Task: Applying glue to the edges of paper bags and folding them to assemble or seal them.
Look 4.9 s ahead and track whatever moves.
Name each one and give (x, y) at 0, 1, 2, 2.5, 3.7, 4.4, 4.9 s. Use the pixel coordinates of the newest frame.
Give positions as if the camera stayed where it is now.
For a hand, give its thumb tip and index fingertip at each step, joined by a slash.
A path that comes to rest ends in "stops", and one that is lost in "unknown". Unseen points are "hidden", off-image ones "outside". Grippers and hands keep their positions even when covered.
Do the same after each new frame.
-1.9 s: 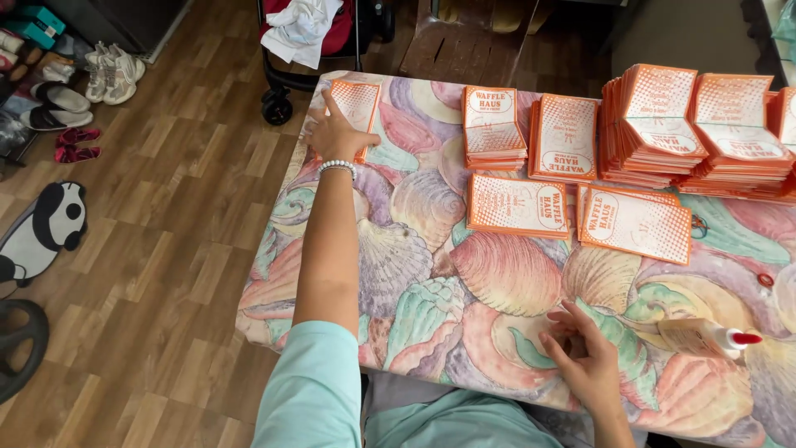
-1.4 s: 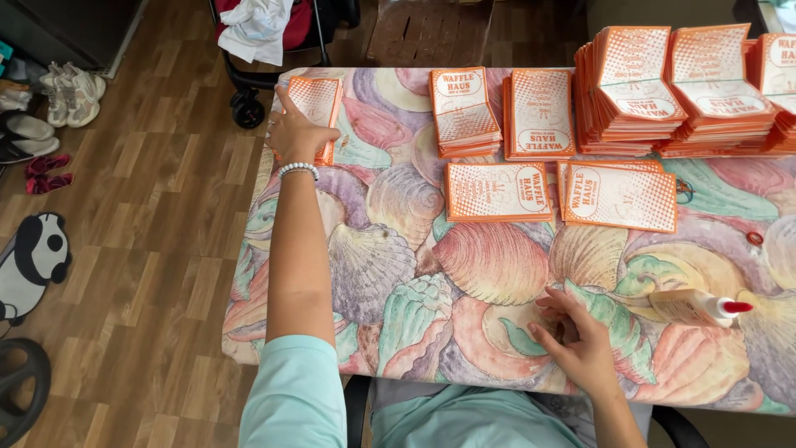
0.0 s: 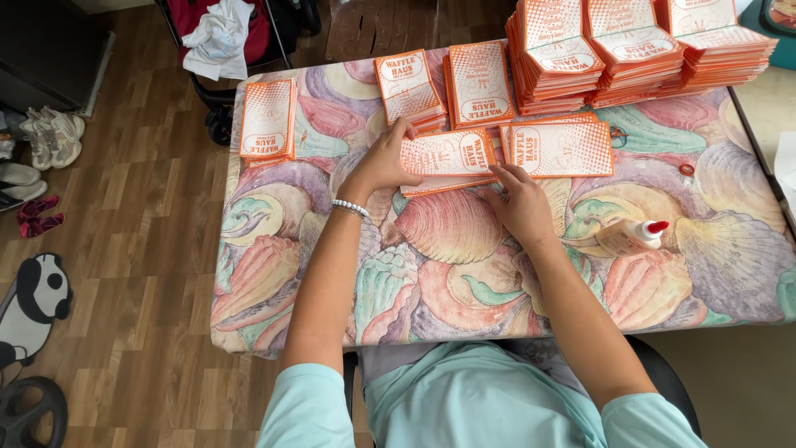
glue bottle with red tip: (628, 236) (676, 206) (704, 200) stops
small bunch of orange-and-white paper bags: (445, 154) (421, 146) (510, 247) (494, 250) (396, 285) (320, 295) (215, 322)
Waffle Haus paper bag: hidden hidden (546, 241) (576, 240) (592, 249) stops
left hand: (420, 185)/(410, 141) (394, 157)/(388, 128) (497, 290)/(490, 266) (506, 276)/(503, 268) (402, 318)/(389, 298) (348, 328)/(320, 303) (261, 341)/(225, 327)
right hand: (482, 193)/(491, 166) (664, 210)/(675, 221) (543, 255)/(554, 267) (569, 251)/(569, 271) (516, 263)/(553, 237) (389, 314)/(409, 253) (371, 276)/(370, 233)

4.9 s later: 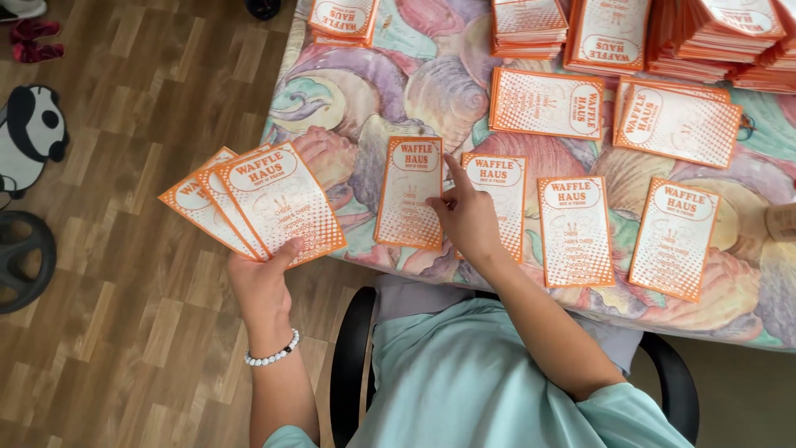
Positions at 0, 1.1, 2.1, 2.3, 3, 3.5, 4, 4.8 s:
small bunch of orange-and-white paper bags: (264, 205) (323, 200) (192, 214) (201, 217) (423, 198) (502, 165) (556, 102) (566, 106)
Waffle Haus paper bag: (576, 231) (576, 231) (576, 231) (576, 231) (576, 231) (576, 231) (576, 231) (591, 225)
Waffle Haus paper bag: (410, 192) (380, 221) (412, 197) stops
left hand: (309, 238)/(273, 213) (334, 227)/(327, 213) (234, 235)/(211, 229) (243, 237)/(216, 227) (435, 243)/(435, 220) (466, 165)/(466, 142) (547, 68)/(568, 54) (568, 281)/(580, 272)
right hand: (433, 203)/(448, 156) (408, 224)/(411, 181) (332, 183)/(349, 186) (318, 181)/(348, 154) (429, 212)/(460, 140) (516, 265)/(521, 219) (661, 300)/(674, 276) (674, 273)/(725, 260)

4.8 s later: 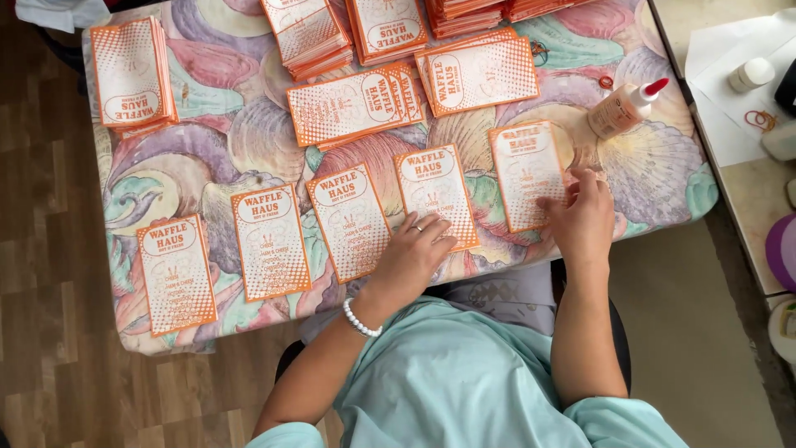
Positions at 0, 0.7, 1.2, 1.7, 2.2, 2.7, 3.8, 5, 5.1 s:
glue bottle with red tip: (621, 111) (621, 111) (621, 111) (642, 111) (600, 154) (619, 144) stops
Waffle Haus paper bag: (529, 175) (544, 168) (499, 192) (516, 186) (507, 189) stops
stack of orange-and-white paper bags: (478, 72) (478, 72) (478, 72) (478, 72) (478, 72) (487, 74) (490, 73) (494, 63) (495, 62)
left hand: (448, 255)/(455, 243) (523, 271)/(532, 237) (479, 209)/(438, 179) (506, 209)/(468, 157) (456, 183)/(433, 141) (476, 118)/(485, 51) (474, 115)/(510, 17) (441, 38)/(449, 37) (448, 36)/(455, 49)
right hand: (541, 203)/(575, 173) (557, 198)/(580, 165) (532, 187)/(551, 160) (607, 103)/(627, 107) (581, 145)/(593, 142) (597, 149)/(663, 124) (512, 76)/(549, 43) (514, 84)/(526, 50) (518, 84)/(527, 54)

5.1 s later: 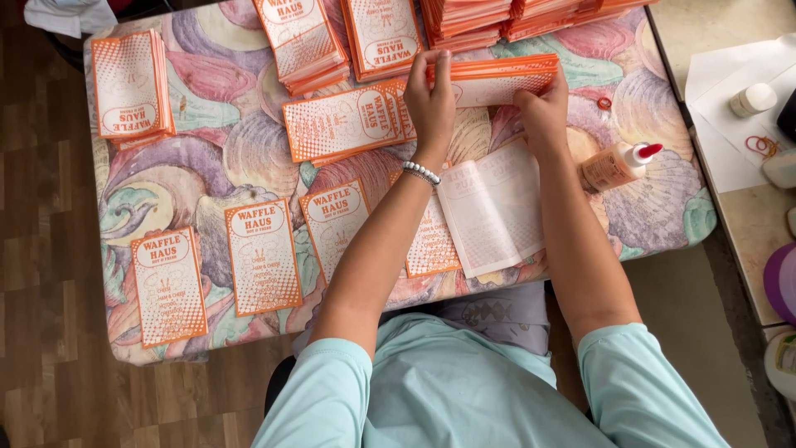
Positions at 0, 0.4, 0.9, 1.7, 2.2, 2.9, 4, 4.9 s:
glue bottle with red tip: (614, 167) (614, 167) (614, 167) (614, 167) (614, 167) (557, 201) (566, 215) (545, 240)
Waffle Haus paper bag: (495, 209) (495, 209) (495, 209) (495, 209) (495, 209) (497, 206) (515, 201) (523, 202)
stack of orange-and-white paper bags: (493, 81) (489, 82) (478, 84) (481, 84) (478, 83) (468, 93) stops
left hand: (445, 55)/(452, 67) (440, 44)/(443, 57) (457, 133)/(468, 57) (462, 130)/(475, 34) (464, 128)/(477, 25) (510, 232)/(519, 214) (477, 273)/(496, 255) (484, 271)/(489, 263)
right hand: (517, 101)/(526, 72) (522, 90)/(521, 67) (511, 80)/(501, 61) (547, 99)/(543, 76) (645, 202)/(665, 215) (523, 212)/(536, 200) (543, 214)/(551, 196) (522, 237)/(524, 226)

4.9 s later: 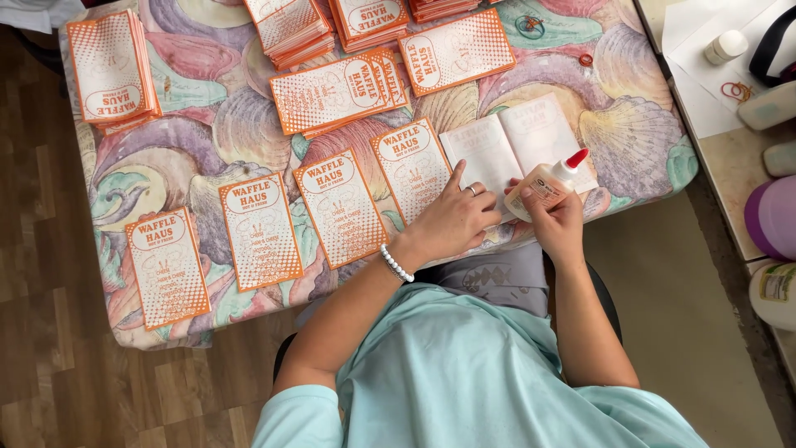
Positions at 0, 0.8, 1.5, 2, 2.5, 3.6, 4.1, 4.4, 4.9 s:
glue bottle with red tip: (542, 189) (538, 157) (561, 127) (748, 118) (756, 128) (509, 192) stops
Waffle Haus paper bag: (517, 156) (523, 145) (514, 138) stops
left hand: (483, 231)/(488, 223) (476, 216)/(484, 208) (463, 218)/(469, 209) stops
right hand: (519, 191)/(520, 181) (513, 163)/(519, 150) (535, 139)/(573, 121) (748, 144)/(734, 125) outside/(784, 212) (502, 194)/(535, 169) (497, 193)/(530, 171) stops

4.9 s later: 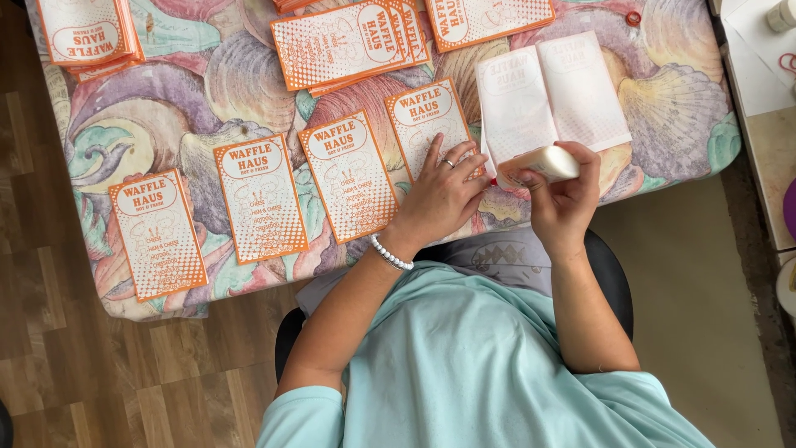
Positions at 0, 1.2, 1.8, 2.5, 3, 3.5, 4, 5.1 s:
glue bottle with red tip: (537, 168) (591, 154) (623, 141) (655, 134) (683, 125) (704, 120) (742, 146) (583, 150)
left hand: (484, 193)/(490, 181) (480, 194)/(489, 181) (481, 192)/(487, 181) (481, 192)/(487, 182) (480, 191)/(488, 182) (481, 190)/(490, 181) (482, 180)/(477, 160) (506, 174)/(489, 131)
right hand: (522, 169)/(561, 144) (581, 150)/(626, 133) (617, 134)/(654, 125) (650, 124)/(688, 121) (681, 112)/(717, 113) (710, 105)/(740, 107) (765, 147)/(756, 133) (577, 151)/(618, 125)

